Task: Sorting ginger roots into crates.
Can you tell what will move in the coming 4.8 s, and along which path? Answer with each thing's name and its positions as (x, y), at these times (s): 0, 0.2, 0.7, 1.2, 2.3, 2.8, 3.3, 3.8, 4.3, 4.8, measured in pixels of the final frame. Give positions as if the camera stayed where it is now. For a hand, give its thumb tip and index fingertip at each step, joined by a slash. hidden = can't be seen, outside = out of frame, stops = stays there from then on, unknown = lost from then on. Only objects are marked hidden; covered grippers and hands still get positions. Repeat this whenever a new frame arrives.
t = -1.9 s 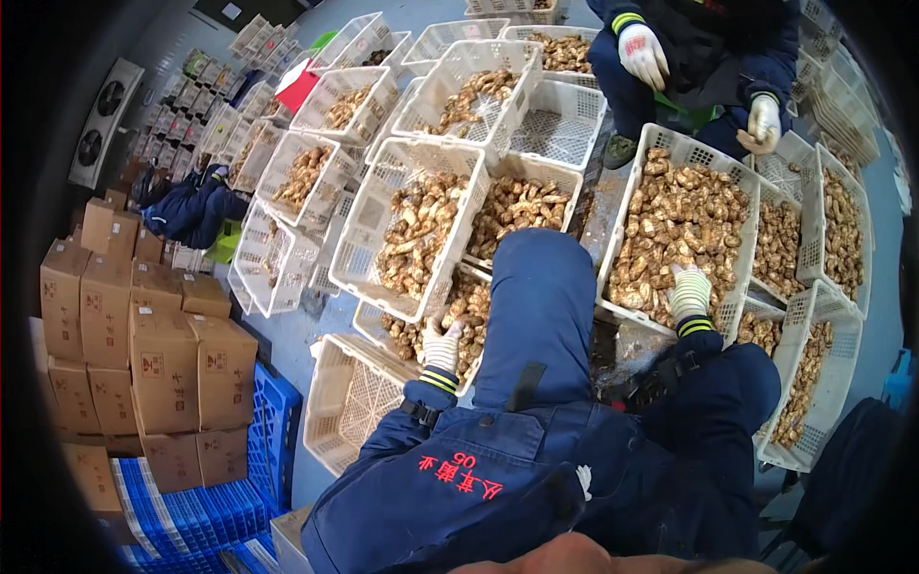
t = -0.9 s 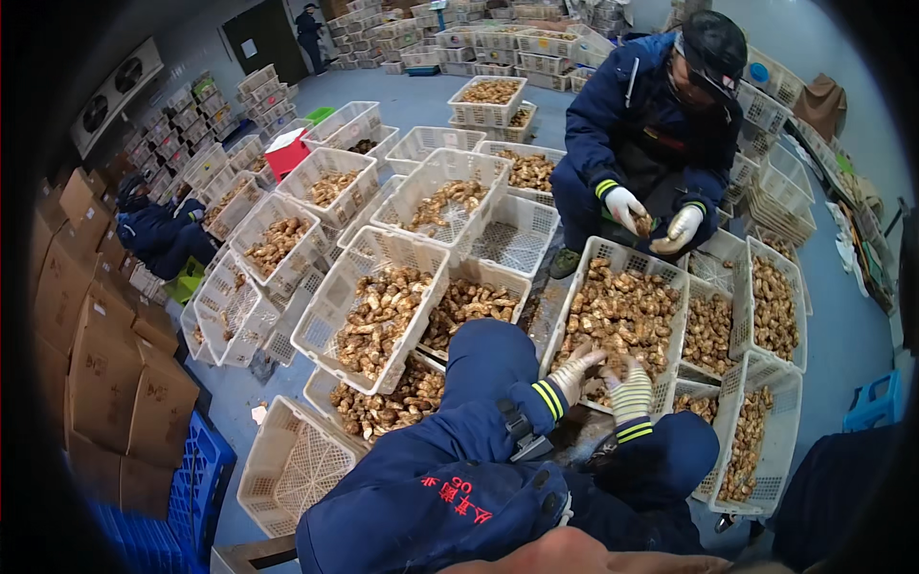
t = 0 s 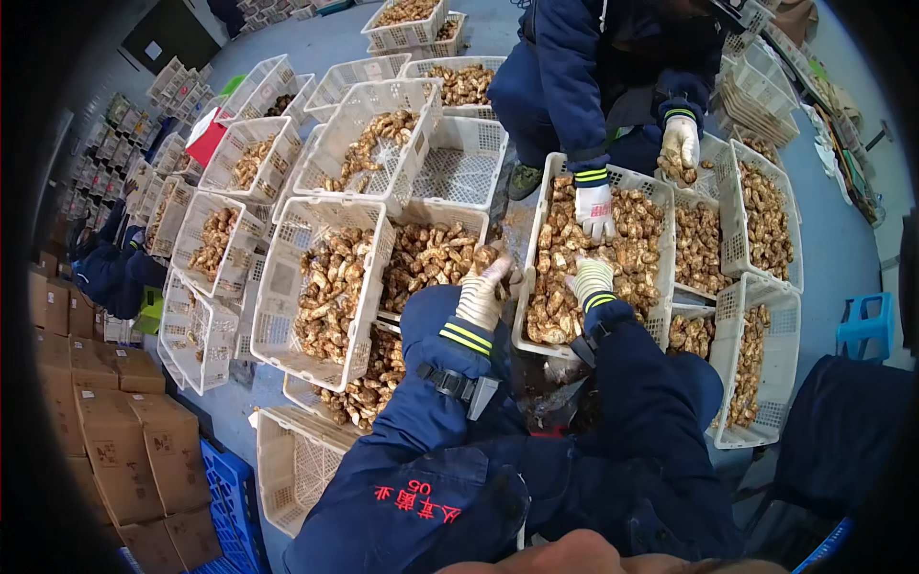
bunch of tan ginger-like roots: (490, 260) (523, 270) (547, 301) (558, 340) (550, 361) (553, 358) (551, 366) (554, 374) (555, 365) (548, 355)
left hand: (511, 259)/(504, 246) (537, 280)/(535, 265) (565, 312)/(561, 287) (576, 358)/(566, 320) (568, 382)/(559, 340) (568, 379)/(552, 342) (564, 390)/(556, 347) (563, 399)/(565, 355) (562, 391)/(565, 347) (561, 380)/(543, 329)
right hand: (569, 277)/(581, 258) (579, 274)/(587, 255) (598, 311)/(590, 288) (580, 345)/(564, 343) (569, 394)/(585, 374) (563, 391)/(579, 365) (563, 396)/(575, 379) (569, 393)/(573, 380) (569, 392)/(571, 379) (565, 393)/(562, 383)

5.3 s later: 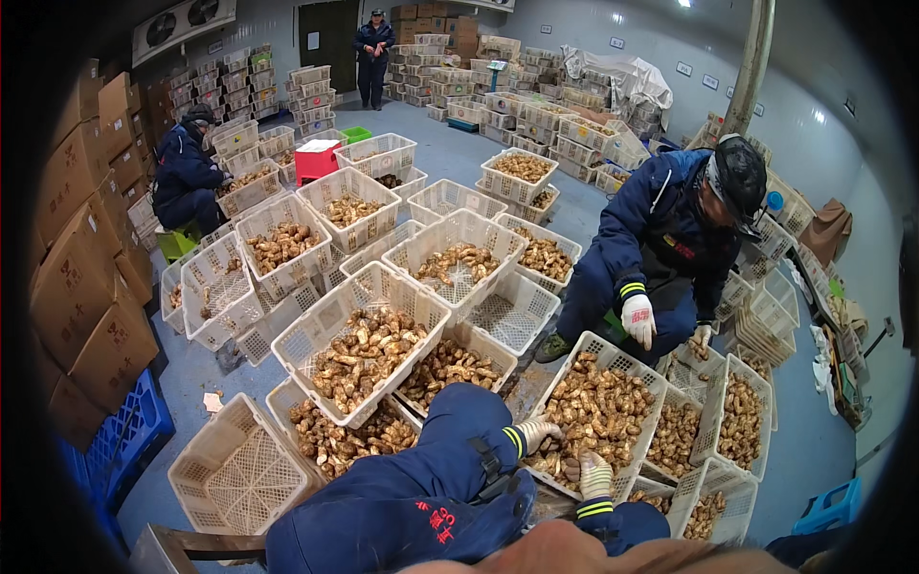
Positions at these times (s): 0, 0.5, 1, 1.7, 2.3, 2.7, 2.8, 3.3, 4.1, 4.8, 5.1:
left hand: (555, 438)/(557, 424) (558, 443)/(559, 439) (561, 409)/(563, 417) (551, 409)/(557, 421) (561, 411)/(561, 419) (559, 411)/(567, 420) (556, 410)/(566, 420) (555, 412)/(559, 419) (539, 403)/(551, 412) stops

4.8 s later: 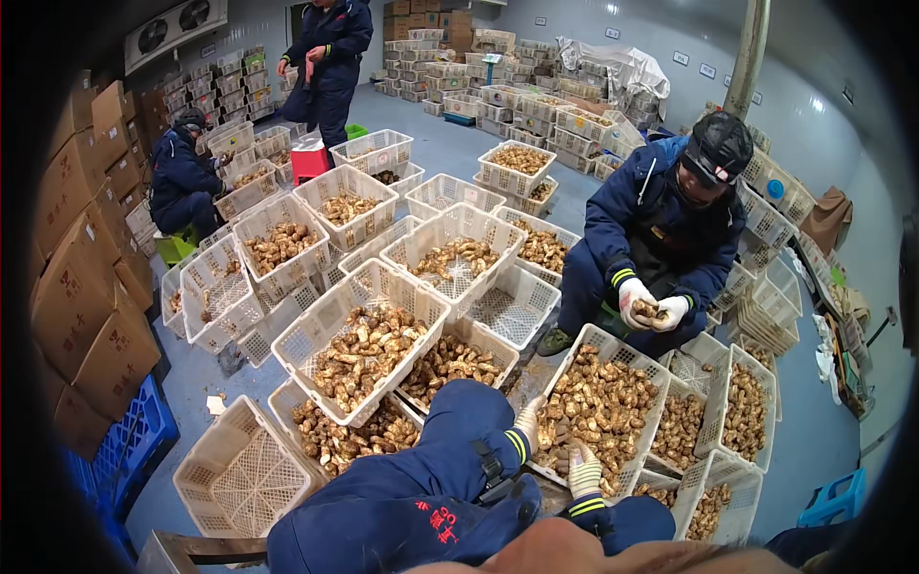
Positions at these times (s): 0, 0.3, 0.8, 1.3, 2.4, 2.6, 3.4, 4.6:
bunch of tan ginger-like roots: (547, 433) (549, 433) (547, 425) (535, 349) (562, 388) (573, 416) (569, 413) (533, 442)
left hand: (539, 398)/(552, 407) (540, 398)/(551, 406) (542, 387)/(556, 396) (520, 320)/(542, 322) (562, 352)/(585, 371) (574, 378)/(600, 392) (565, 380)/(593, 390) (530, 416)/(539, 427)
right hand: (574, 452)/(576, 446) (575, 449)/(577, 444) (581, 445)/(586, 441) (602, 413)/(606, 408) (606, 415)/(614, 395) (610, 423)/(616, 399) (603, 417)/(603, 409) (586, 443)/(592, 428)

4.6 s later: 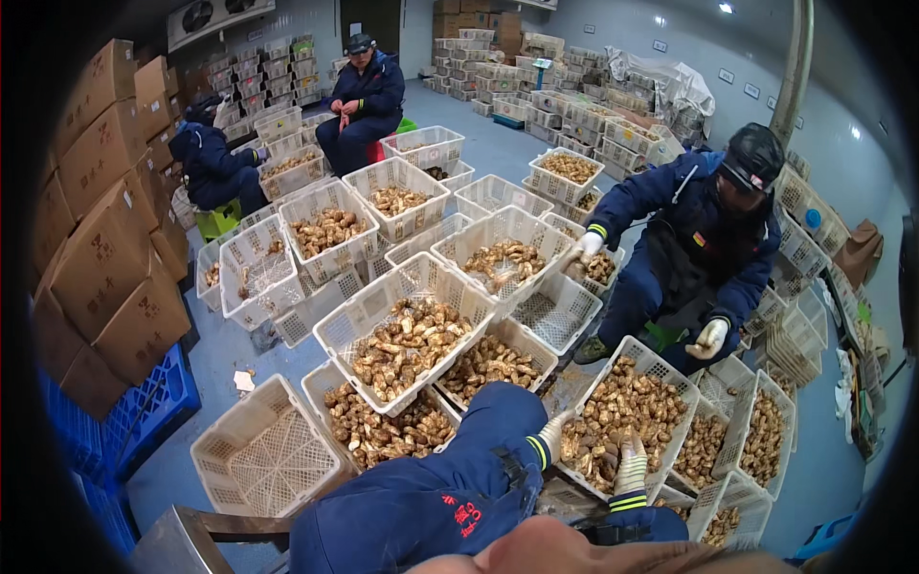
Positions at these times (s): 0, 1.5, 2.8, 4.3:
right hand: (625, 441)/(629, 428) (598, 459)/(603, 455) (589, 462)/(601, 453) (586, 461)/(599, 460)

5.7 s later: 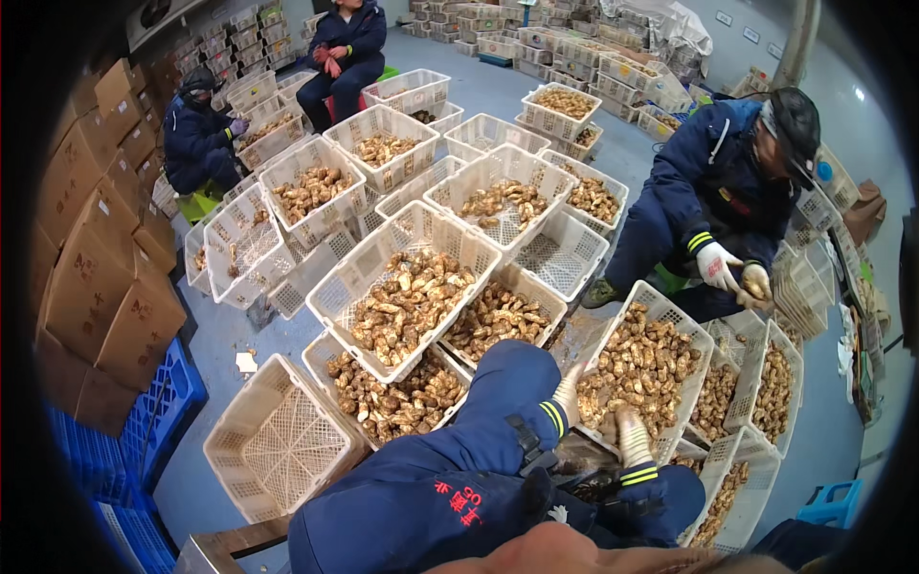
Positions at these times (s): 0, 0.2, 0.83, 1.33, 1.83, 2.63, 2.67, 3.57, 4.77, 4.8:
bunch of tan ginger-like roots: (587, 403) (601, 409) (606, 419) (597, 423) (598, 424) (598, 410) (600, 411) (620, 397) stops
left hand: (577, 363)/(584, 375) (595, 372)/(607, 381) (619, 400)/(611, 388) (614, 405)/(611, 399) (616, 407)/(617, 397) (619, 391)/(621, 392) (620, 382)/(624, 388) (636, 374)/(640, 381) stops
right hand: (625, 406)/(616, 410) (626, 427)/(611, 432) (622, 424)/(623, 416) (633, 423)/(632, 420) (627, 422)/(623, 418) (625, 415)/(637, 400) (627, 408)/(639, 392) (644, 401)/(647, 382) (637, 405)/(643, 387) (637, 405)/(642, 387)

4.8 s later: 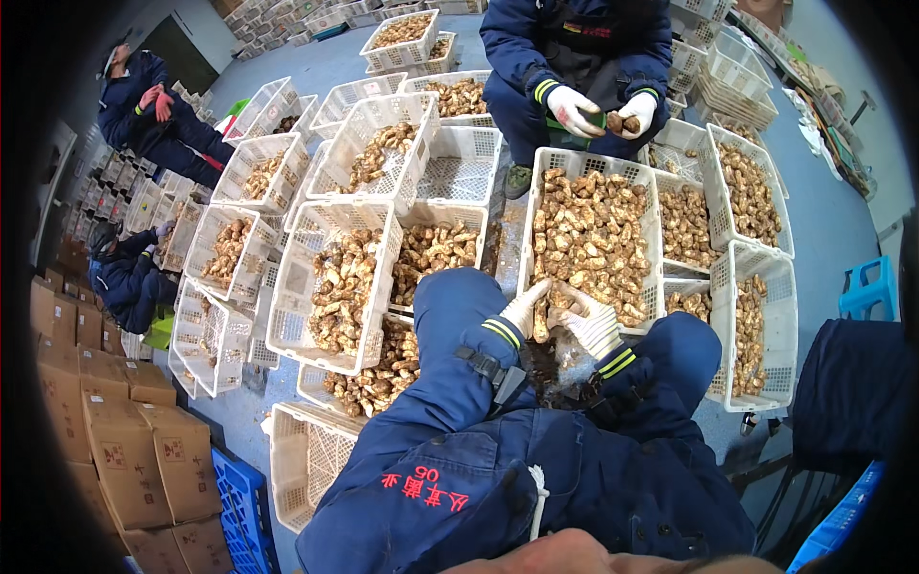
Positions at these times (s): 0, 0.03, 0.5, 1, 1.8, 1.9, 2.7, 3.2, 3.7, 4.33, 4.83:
bunch of tan ginger-like roots: (543, 314) (543, 314) (399, 260) (495, 282) (524, 304) (526, 306) (541, 416) hidden hidden hidden hidden
pale elongated ginger-like root: hidden hidden hidden (551, 304) (560, 279) (558, 282) (569, 392) hidden hidden hidden hidden
left hand: (545, 282)/(563, 288) (545, 282)/(563, 287) (382, 247)/(404, 238) (488, 255)/(490, 247) (523, 280)/(528, 257) (522, 284)/(532, 260) (547, 394)/(558, 391) (549, 427)/(559, 428) (541, 421)/(551, 429) (530, 410)/(541, 420) (531, 413)/(541, 418)
right hand: (560, 313)/(561, 289) (560, 313)/(560, 289) (594, 283)/(596, 267) (556, 303)/(561, 293) (577, 277)/(563, 269) (576, 281)/(561, 272) (583, 388)/(583, 379) (523, 436)/(529, 409) (532, 420)/(541, 392) stops

